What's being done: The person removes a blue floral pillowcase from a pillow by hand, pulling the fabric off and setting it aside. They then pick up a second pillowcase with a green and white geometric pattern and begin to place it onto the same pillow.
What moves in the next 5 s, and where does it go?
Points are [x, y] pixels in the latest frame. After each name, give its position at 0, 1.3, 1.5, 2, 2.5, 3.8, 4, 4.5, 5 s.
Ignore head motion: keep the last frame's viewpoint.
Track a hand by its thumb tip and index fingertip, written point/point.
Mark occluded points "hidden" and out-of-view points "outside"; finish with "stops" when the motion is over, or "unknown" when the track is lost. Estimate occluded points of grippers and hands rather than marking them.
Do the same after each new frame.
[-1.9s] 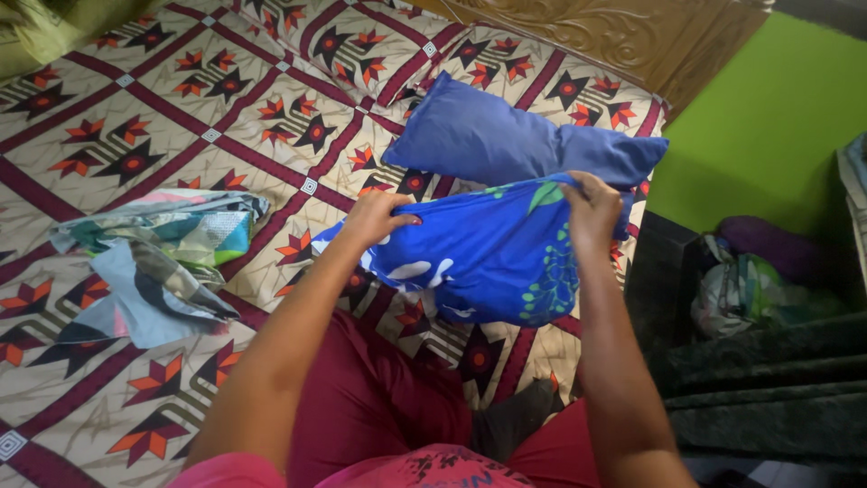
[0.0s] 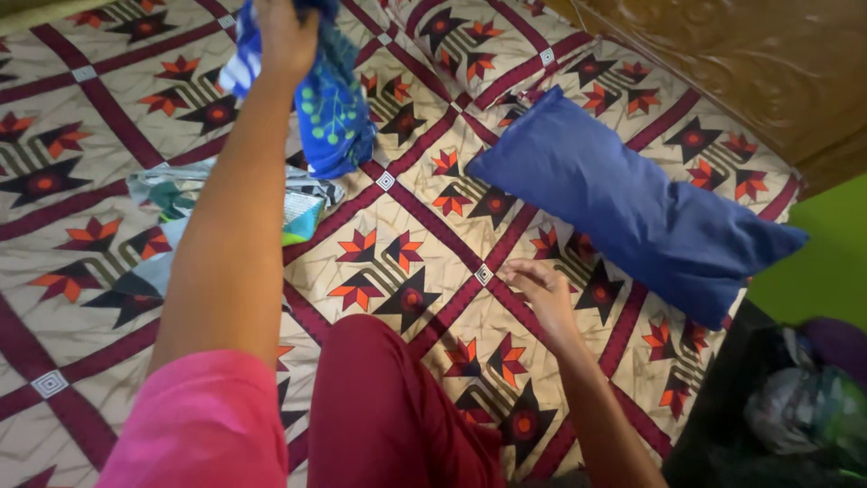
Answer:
blue floral pillowcase: [314, 88] [302, 116] stops
green and white geometric pillowcase: [301, 210] [250, 205] [274, 220] [464, 346] [622, 403] [627, 368] [654, 343] [552, 254] [461, 286]
left hand: [310, 21]/outside [343, 191]/[340, 186] [377, 173]/[380, 167] [570, 241]/[575, 234] [658, 259]/[680, 255] [456, 157]/[466, 146] [450, 110]/[467, 96] [358, 115]/[362, 104] [332, 233]/[339, 207]
right hand: [513, 277]/[509, 267] [502, 306]/[498, 293] [510, 309]/[504, 295] [554, 300]/[574, 263] [615, 320]/[623, 313] [762, 285]/[778, 283] [806, 271]/[833, 261] [625, 323]/[630, 316] [498, 379]/[493, 363]

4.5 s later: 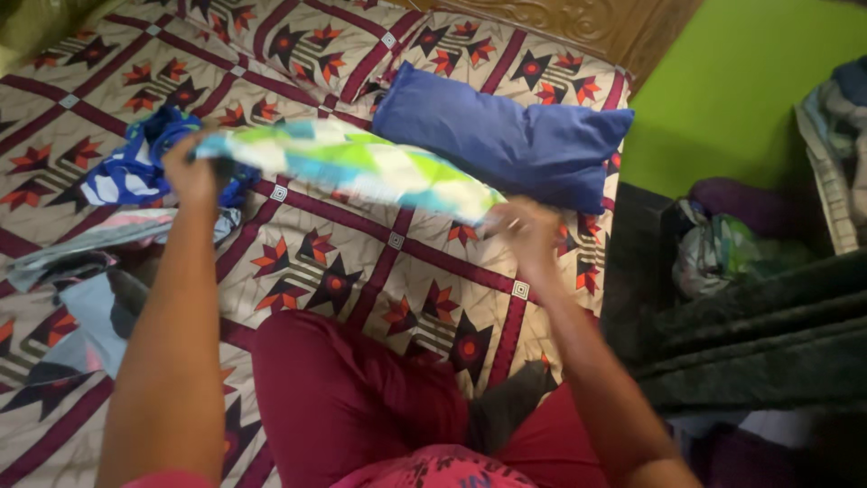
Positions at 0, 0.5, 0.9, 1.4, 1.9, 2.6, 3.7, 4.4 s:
green and white geometric pillowcase: [352, 163] [354, 249] [339, 257] [365, 261] [360, 272] [341, 274] [293, 206] [290, 195]
left hand: [212, 140]/[212, 130] [245, 261]/[244, 236] [355, 270]/[356, 239] [279, 226]/[269, 209] [250, 221]/[224, 208] [193, 185]/[188, 182] [411, 276]/[383, 237] [406, 258]/[384, 233]
right hand: [488, 221]/[488, 214] [434, 322]/[426, 311] [447, 322]/[446, 298] [470, 275]/[477, 253] [439, 231]/[443, 208] [427, 219]/[435, 215] [427, 301]/[424, 259] [423, 276]/[417, 244]

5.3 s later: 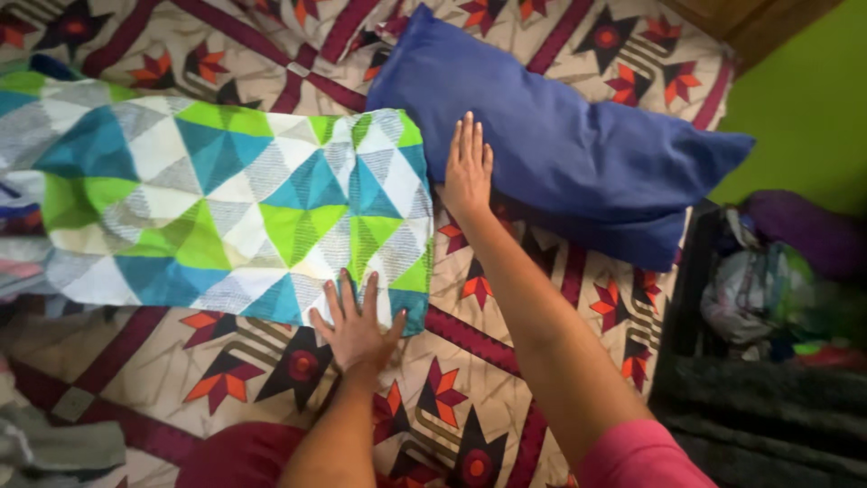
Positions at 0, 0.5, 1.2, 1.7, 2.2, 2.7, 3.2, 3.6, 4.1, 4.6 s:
green and white geometric pillowcase: [230, 206] [226, 206] [218, 203] [201, 217] [228, 217] [175, 206] [194, 209] [191, 209] [175, 216] [180, 239]
long blue pillow: [555, 149] [566, 152] [571, 135] [514, 238] [534, 281] [510, 281] [518, 279] [523, 282] [523, 270] [531, 259]
left hand: [403, 313]/[373, 273] [402, 311]/[373, 272] [400, 306]/[370, 268] [384, 329]/[385, 306] [368, 323]/[369, 301] [335, 310]/[332, 300] [325, 276]/[319, 277] [323, 295]/[328, 282] [321, 295]/[321, 237] [340, 327]/[340, 263]
right hand: [440, 184]/[459, 124] [444, 154]/[436, 115] [553, 118]/[560, 73] [504, 282]/[480, 249] [529, 343]/[504, 312] [360, 369]/[366, 308] [386, 347]/[361, 308] [387, 365]/[366, 324] [396, 345]/[367, 318] [384, 252]/[361, 231]

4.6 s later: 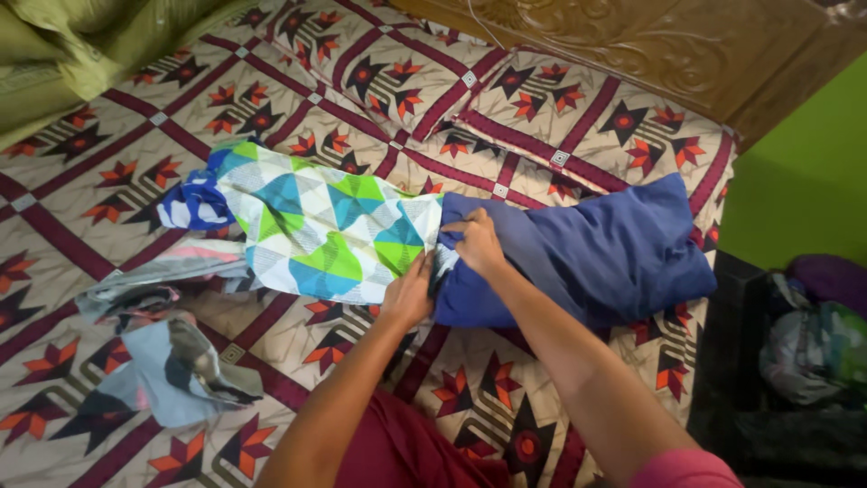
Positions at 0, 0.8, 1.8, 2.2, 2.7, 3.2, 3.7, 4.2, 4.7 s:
green and white geometric pillowcase: [329, 228] [327, 230] [319, 231] [325, 226] [324, 221] [324, 229] [344, 235] stops
left hand: [425, 300]/[428, 251] [398, 321]/[398, 305] [427, 315]/[414, 283] [414, 321]/[412, 319] [437, 319]/[428, 317] [450, 324]/[441, 321] [451, 323]/[445, 319] [446, 327]/[460, 303] [438, 326]/[454, 295]
right hand: [459, 248]/[443, 231] [456, 338]/[438, 321] [450, 305]/[443, 272] [450, 324]/[454, 284] [469, 346]/[458, 334] [467, 317]/[452, 307] [452, 348]/[449, 331] [461, 333]/[462, 328] [462, 314]/[454, 318]

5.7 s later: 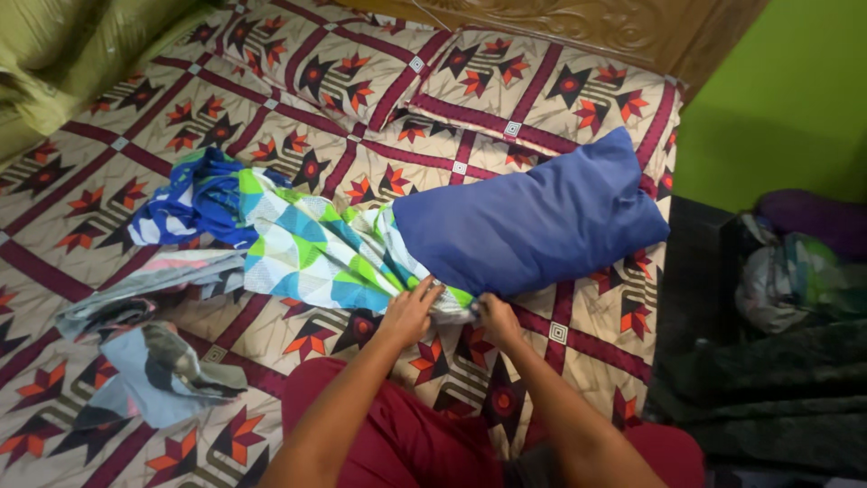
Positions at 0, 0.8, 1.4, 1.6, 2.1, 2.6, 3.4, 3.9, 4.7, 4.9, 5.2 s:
long blue pillow: [531, 224] [531, 228] [528, 222] [529, 221] [544, 217] [538, 215] [541, 215] [550, 216] [540, 218] stops
left hand: [424, 320]/[440, 288] [406, 240]/[401, 229] [397, 221]/[387, 221] [403, 211]/[395, 210] [458, 190]/[456, 193] [423, 198]/[422, 193] [446, 191]/[451, 180] [442, 239]/[447, 218] [449, 314]/[457, 305] [451, 314]/[454, 315] [451, 317]/[446, 321]
right hand: [475, 305]/[480, 303] [446, 273]/[436, 222] [433, 276]/[438, 226] [434, 275]/[439, 226] [438, 270]/[446, 230] [438, 273]/[439, 225] [439, 272]/[441, 226] [438, 272]/[443, 235] [474, 322]/[464, 286] [475, 321]/[467, 291] [483, 306]/[500, 305]

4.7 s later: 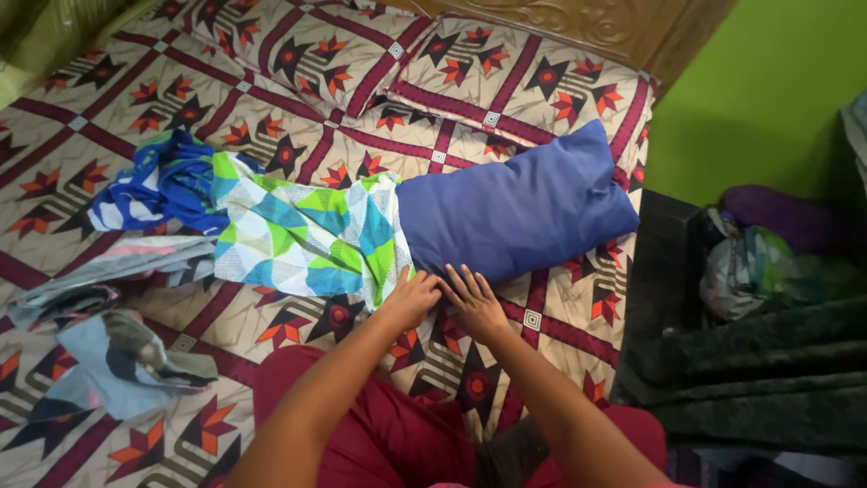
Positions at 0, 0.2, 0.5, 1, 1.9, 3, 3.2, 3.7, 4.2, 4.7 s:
green and white geometric pillowcase: [309, 237] [308, 238] [305, 237] [310, 242] [311, 244] [319, 238] [325, 241] stops
left hand: [426, 305]/[435, 296] [428, 305]/[431, 306] [428, 308]/[424, 312] [439, 321]/[436, 321] [445, 329]/[454, 331] [423, 284]/[427, 269] [352, 272]/[350, 254] [261, 283]/[238, 279] [264, 283]/[225, 281] [228, 272]/[217, 274]
right hand: [452, 312]/[441, 277] [453, 311]/[444, 282] [460, 297]/[477, 296] [466, 275]/[465, 278] [451, 282]/[447, 284] [461, 296]/[465, 295] [461, 300]/[470, 294] [422, 289]/[427, 271] [430, 279]/[437, 270] [434, 274]/[441, 267]

